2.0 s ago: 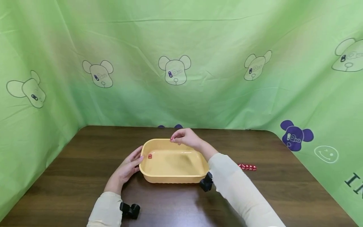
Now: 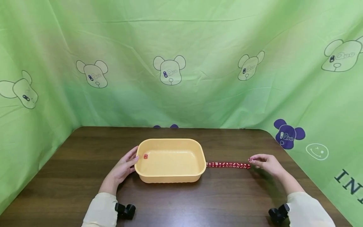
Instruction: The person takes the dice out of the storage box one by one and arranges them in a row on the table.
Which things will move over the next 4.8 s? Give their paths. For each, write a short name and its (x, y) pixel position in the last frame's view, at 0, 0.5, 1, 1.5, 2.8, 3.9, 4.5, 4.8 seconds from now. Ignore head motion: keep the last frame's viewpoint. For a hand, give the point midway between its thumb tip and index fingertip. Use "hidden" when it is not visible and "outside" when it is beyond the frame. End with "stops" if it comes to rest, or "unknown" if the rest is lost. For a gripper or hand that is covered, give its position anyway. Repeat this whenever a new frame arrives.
right hand: (260, 160) (263, 165) (262, 167) (261, 166) (250, 131) (206, 120) (181, 128) (168, 132)

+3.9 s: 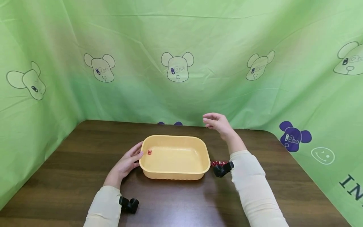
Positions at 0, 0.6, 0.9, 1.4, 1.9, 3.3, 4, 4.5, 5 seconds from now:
red die with white pips: (150, 152) (150, 152) (150, 152) (150, 152) (150, 152) (150, 152) (150, 153) (151, 152) (154, 145)
right hand: (212, 119) (186, 126) (173, 130) (161, 138) (159, 144) (159, 153) (160, 155) (160, 152) (164, 146)

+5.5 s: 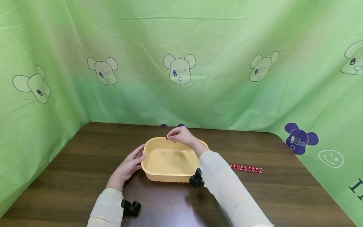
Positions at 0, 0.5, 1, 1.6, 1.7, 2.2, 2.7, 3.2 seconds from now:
red die with white pips: (168, 137) (186, 133) (204, 132) (229, 139) (233, 140) (253, 151) (264, 163) hidden
right hand: (177, 139) (195, 135) (214, 133) (239, 138) (243, 140) (264, 151) (274, 164) unknown

